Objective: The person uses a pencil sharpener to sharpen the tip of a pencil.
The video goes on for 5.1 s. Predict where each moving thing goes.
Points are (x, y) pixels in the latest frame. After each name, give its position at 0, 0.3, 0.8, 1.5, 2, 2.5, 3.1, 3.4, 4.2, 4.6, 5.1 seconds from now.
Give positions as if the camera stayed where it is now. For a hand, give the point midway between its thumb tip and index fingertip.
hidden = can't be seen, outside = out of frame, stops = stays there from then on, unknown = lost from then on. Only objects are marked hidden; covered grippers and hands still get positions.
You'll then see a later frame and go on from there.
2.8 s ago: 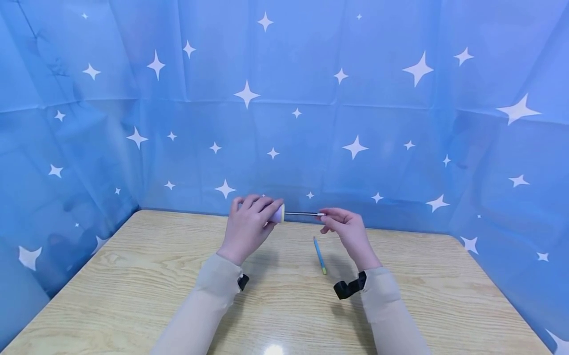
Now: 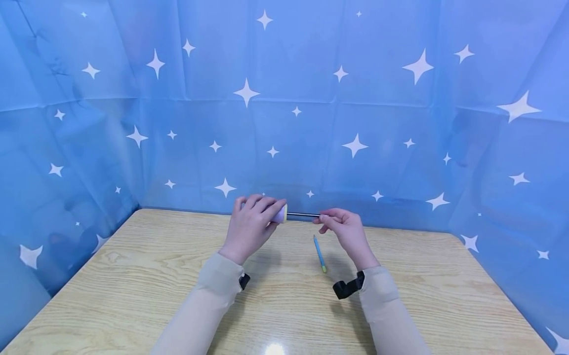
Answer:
purple pencil sharpener with yellow cap: (277, 214) (278, 214) (279, 214) (275, 211) (270, 210) (269, 209) (262, 205) (261, 205) (263, 205) stops
black pencil: (304, 214) (305, 214) (306, 214) (308, 211) (313, 211) (322, 203) (329, 198) (329, 201) (341, 203) (338, 209) (346, 228)
left hand: (289, 212) (289, 213) (290, 213) (286, 209) (281, 208) (280, 207) (274, 204) (274, 204) (276, 204) stops
right hand: (325, 216) (327, 217) (329, 218) (336, 216) (340, 218) (347, 211) (352, 209) (353, 210) (343, 214) (343, 216) (350, 235)

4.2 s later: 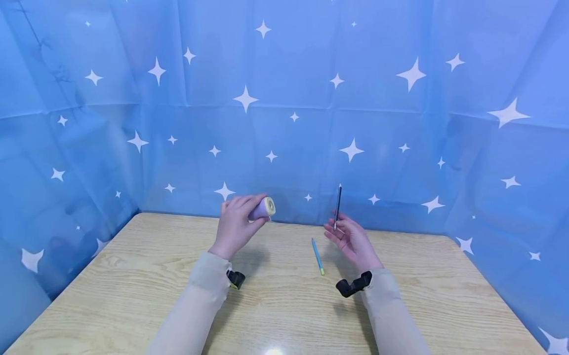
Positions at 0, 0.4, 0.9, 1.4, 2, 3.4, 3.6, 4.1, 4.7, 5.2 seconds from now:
black pencil: (338, 206) (336, 212) (344, 231) (343, 250) (345, 251) hidden hidden hidden (345, 258) (345, 258)
blue pencil with yellow end: (317, 256) (317, 256) (317, 256) (317, 256) (317, 256) (318, 256) (318, 257) (317, 253) (321, 232) (324, 229)
right hand: (340, 217) (341, 218) (347, 237) (347, 258) (348, 260) (323, 256) (322, 259) (322, 255) (326, 229) (329, 226)

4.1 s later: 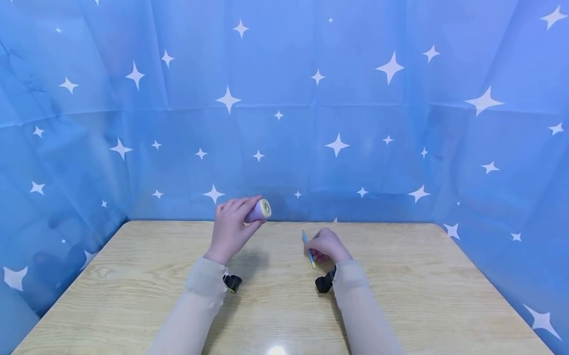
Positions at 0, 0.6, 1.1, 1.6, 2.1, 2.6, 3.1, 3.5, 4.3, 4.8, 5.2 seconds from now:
purple pencil sharpener with yellow cap: (258, 211) (254, 210) (253, 211) (253, 209) (254, 210) (252, 213) (258, 217) (261, 218) (267, 219) (269, 221) (273, 221)
blue pencil with yellow end: (309, 249) (311, 229) (314, 225) (314, 213) (313, 213) (308, 212) (300, 216) (293, 219) (294, 220) stops
left hand: (270, 210) (266, 208) (264, 209) (265, 208) (265, 210) (263, 211) (270, 215) (272, 217) (277, 218) (280, 219) (284, 220)
right hand: (313, 251) (316, 225) (319, 222) (320, 214) (320, 215) (314, 213) (306, 217) (301, 220) (298, 220) stops

